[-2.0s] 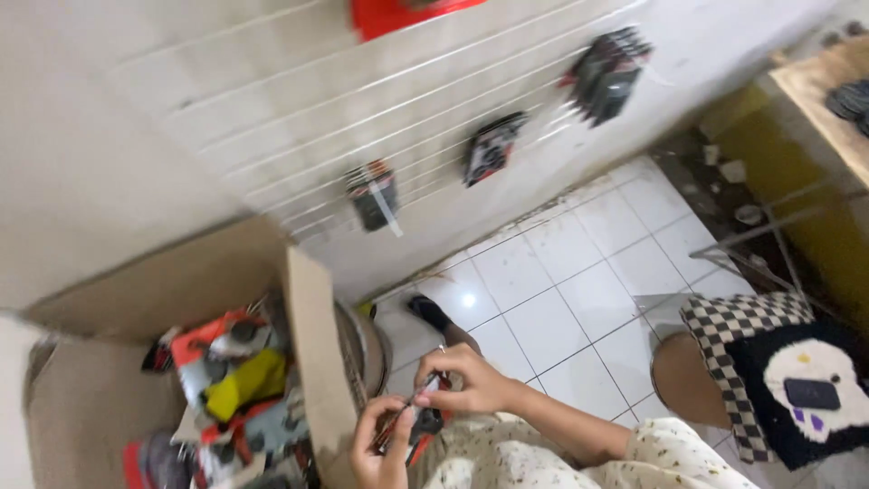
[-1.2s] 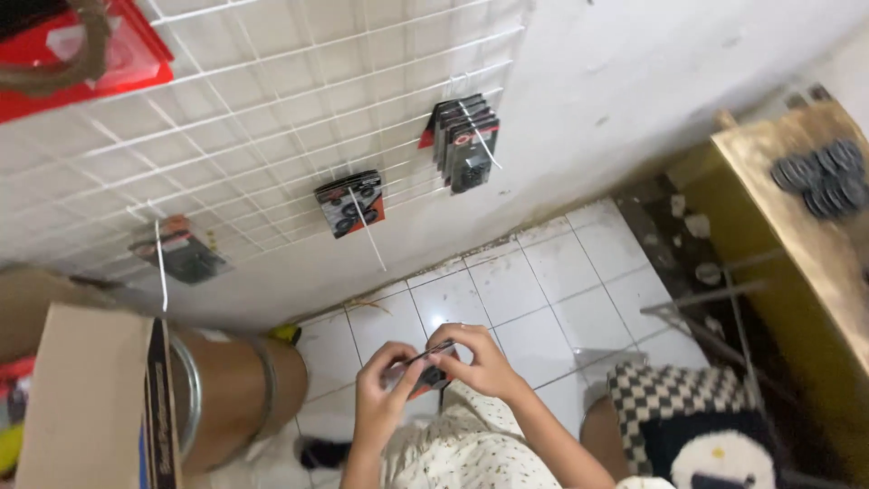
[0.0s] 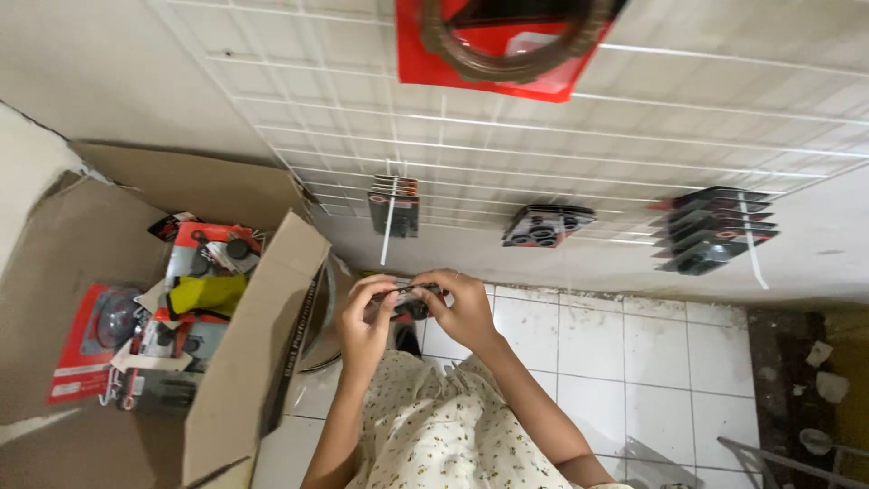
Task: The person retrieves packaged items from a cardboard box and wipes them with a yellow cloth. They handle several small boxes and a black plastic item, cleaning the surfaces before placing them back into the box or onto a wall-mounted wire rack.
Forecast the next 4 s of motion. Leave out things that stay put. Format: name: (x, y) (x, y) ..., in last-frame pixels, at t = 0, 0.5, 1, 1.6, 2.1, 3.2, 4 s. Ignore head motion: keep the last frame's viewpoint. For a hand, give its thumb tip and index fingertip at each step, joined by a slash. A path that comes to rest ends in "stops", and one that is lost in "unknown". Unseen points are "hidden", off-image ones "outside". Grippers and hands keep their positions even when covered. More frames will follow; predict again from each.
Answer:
small red-and-black carded parts pack: (407, 297) (403, 282) (409, 225) (424, 204) (424, 182) stops
yellow and grey cloth: (206, 293) (206, 293) (206, 293) (206, 293) (206, 293) (206, 293) (209, 241)
left hand: (401, 296)/(398, 292) (384, 266)/(383, 261) (397, 202)/(390, 198) (414, 168)/(405, 160) (354, 247)/(339, 229) (156, 406)/(162, 402) (126, 366)/(148, 379)
right hand: (417, 295)/(415, 286) (406, 267)/(405, 258) (428, 204)/(426, 195) (442, 173)/(452, 156) (442, 250)/(449, 227) (34, 372)/(36, 382) (142, 263)/(126, 268)

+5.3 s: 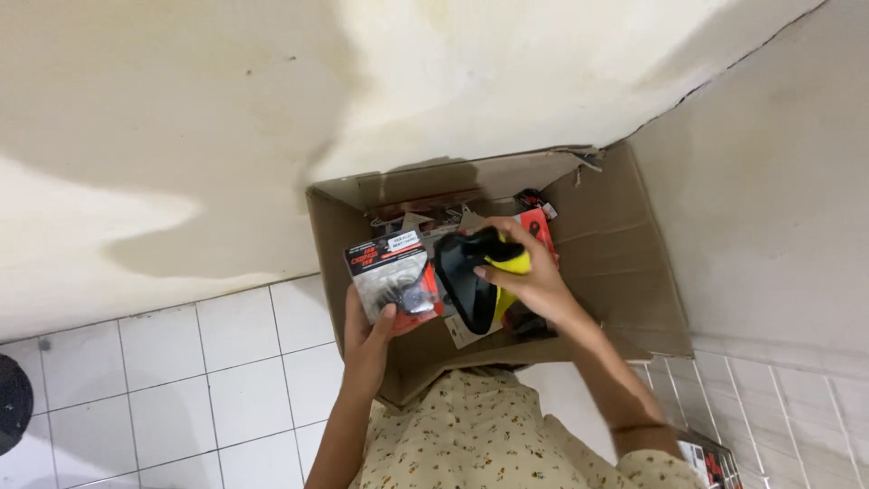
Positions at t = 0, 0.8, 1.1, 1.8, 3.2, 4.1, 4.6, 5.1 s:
yellow and grey cloth: (482, 274) (449, 318) (449, 335) (413, 337) (420, 321) (433, 329) (440, 332) (422, 310)
silver-and-red blister pack of springs: (395, 281) (385, 286) (379, 287) (396, 281) (398, 275) (366, 286) (366, 285) (375, 288)
left hand: (392, 305)/(371, 273) (400, 312)/(379, 285) (380, 313)/(382, 280) (360, 293)/(412, 280) (360, 283)/(426, 279) (304, 300)/(375, 247) (302, 301)/(375, 246) (320, 297)/(393, 253)
right hand: (473, 282)/(473, 238) (447, 330)/(456, 260) (443, 343)/(452, 289) (424, 357)/(387, 307) (414, 344)/(398, 310) (442, 344)/(423, 307) (443, 356)/(424, 334) (406, 361)/(399, 311)

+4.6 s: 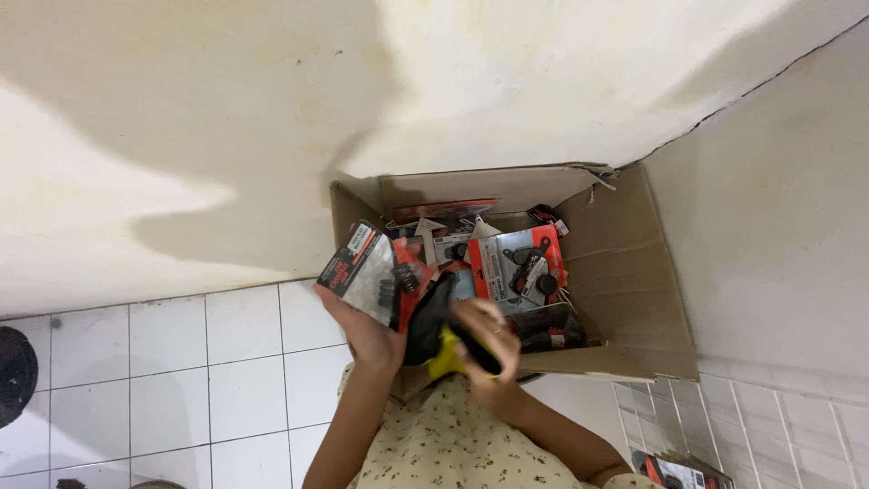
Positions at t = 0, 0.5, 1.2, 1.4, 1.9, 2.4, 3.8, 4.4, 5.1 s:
yellow and grey cloth: (443, 334) (428, 309) (428, 311) (436, 310) (424, 308) (431, 305) (429, 315) (427, 313) (468, 309)
silver-and-red blister pack of springs: (376, 277) (385, 281) (393, 280) (400, 284) (409, 260) (401, 293) (386, 285) (369, 276) (359, 283)
left hand: (311, 286)/(388, 239) (330, 284)/(406, 248) (345, 285)/(402, 263) (365, 285)/(412, 271) (365, 288)/(414, 272) (368, 283)/(409, 271) (363, 281)/(397, 268) (387, 273)/(414, 264) (320, 265)/(363, 234)
right hand: (445, 357)/(428, 333) (408, 357)/(406, 306) (423, 331)/(428, 272) (421, 329)/(419, 283) (406, 338)/(397, 294) (408, 322)/(411, 266) (419, 311)/(408, 261) (429, 334)/(424, 277) (515, 268)/(520, 250)

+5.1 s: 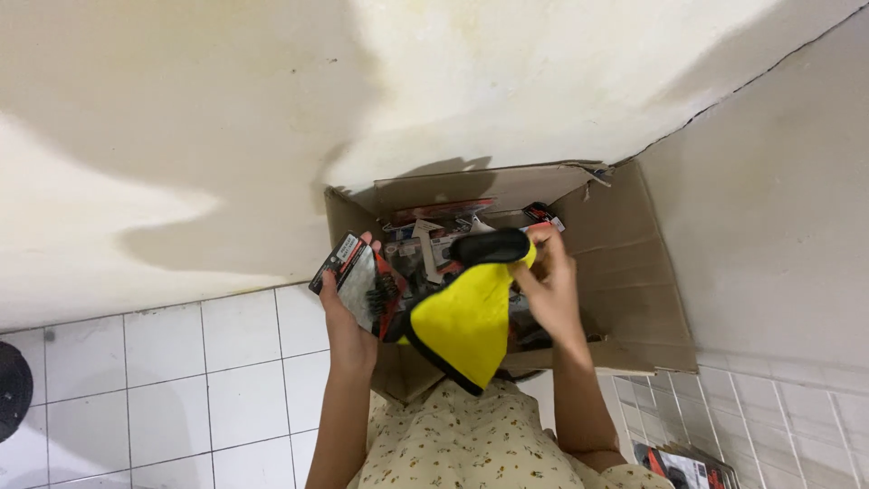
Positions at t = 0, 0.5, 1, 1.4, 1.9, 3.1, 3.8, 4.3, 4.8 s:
yellow and grey cloth: (468, 310) (536, 259) (459, 291) (429, 283) (438, 279) (536, 278) (504, 259) (466, 265) (470, 258)
silver-and-red blister pack of springs: (360, 287) (385, 298) (385, 304) (346, 316) (326, 306) (385, 333) (360, 302) (335, 291) (342, 291)
left hand: (321, 270)/(363, 238) (378, 277)/(392, 257) (418, 303)/(403, 286) (375, 310)/(361, 284) (363, 315)/(357, 281) (375, 332)/(407, 276) (349, 318)/(405, 245) (326, 306)/(365, 223) (348, 305)/(376, 228)
right hand: (514, 268)/(519, 250) (591, 246)/(578, 217) (529, 264)/(506, 252) (539, 253)/(500, 243) (532, 271)/(521, 257) (609, 291)/(604, 305) (592, 288)/(587, 292) (555, 303)/(534, 279) (557, 273)/(553, 234)

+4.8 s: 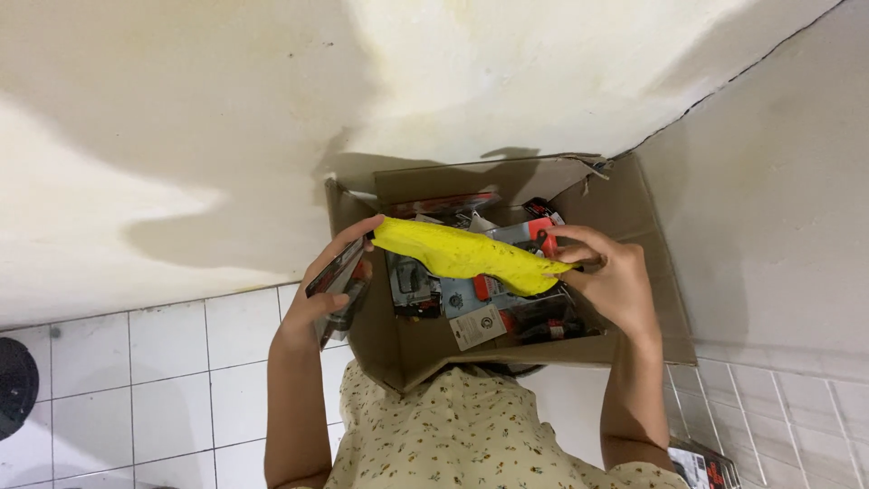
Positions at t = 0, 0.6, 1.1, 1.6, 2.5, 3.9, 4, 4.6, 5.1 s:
yellow and grey cloth: (468, 255) (451, 246) (477, 250) (458, 241) (468, 253) (477, 306) (472, 307) (462, 286) (479, 302)
silver-and-red blister pack of springs: (341, 287) (345, 290) (343, 288) (326, 291) (412, 314) (398, 329) (397, 335) (392, 328) (385, 327)
left hand: (347, 301)/(375, 225) (359, 307)/(371, 222) (340, 307)/(368, 215) (322, 304)/(350, 213) (424, 332)/(434, 271) (411, 356)/(439, 300) (419, 360)/(446, 295) (407, 353)/(436, 291) (391, 353)/(422, 315)
right hand: (556, 271)/(552, 232) (544, 269)/(538, 246) (579, 228)/(583, 193) (539, 250)/(573, 195) (485, 268)/(494, 250) (507, 260)/(499, 260) (497, 263)/(491, 261) (482, 285)/(480, 259) (504, 294)/(515, 309)

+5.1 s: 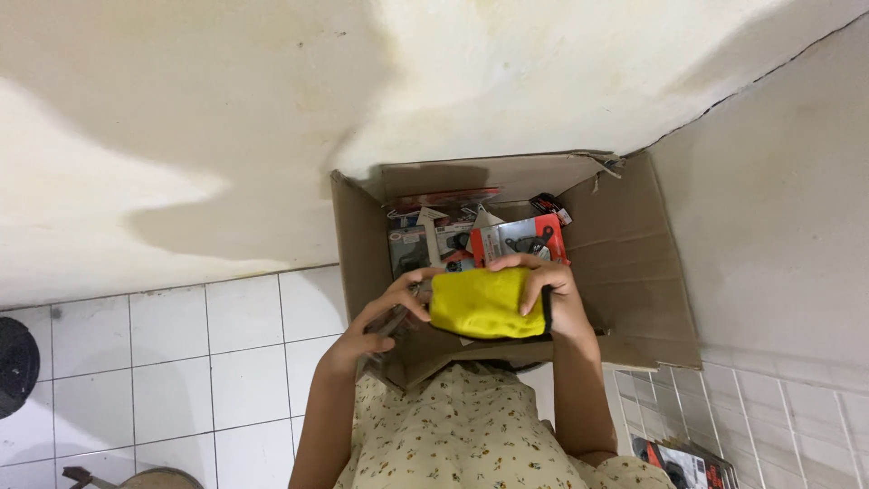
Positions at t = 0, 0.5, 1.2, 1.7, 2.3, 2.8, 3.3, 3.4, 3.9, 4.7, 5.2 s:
yellow and grey cloth: (487, 303) (465, 293) (444, 312) (491, 279) (484, 286) (461, 299) (449, 301) (456, 288) (438, 306) (457, 287) (449, 300)
silver-and-red blister pack of springs: (391, 326) (388, 321) (404, 322) (403, 311) (397, 301) (411, 305) (419, 316) (417, 315) (415, 325) (413, 312) (413, 314)
left hand: (397, 353)/(429, 315) (396, 342)/(421, 279) (426, 342)/(448, 285) (392, 285)/(406, 234) (357, 269)/(398, 243) (358, 279)/(417, 249) (396, 274)/(442, 283) (385, 274)/(439, 285) (392, 272)/(441, 267) (385, 270)/(427, 266) (389, 270)/(431, 254)
right hand: (512, 295)/(523, 310) (505, 310)/(490, 306) (448, 318)/(458, 257) (478, 278)/(492, 249) (468, 285)/(476, 260) (448, 289)/(452, 274) (437, 330)/(427, 297) (444, 314)/(437, 281) (431, 319)/(430, 293) (442, 307)/(437, 285) (435, 312)/(436, 283)

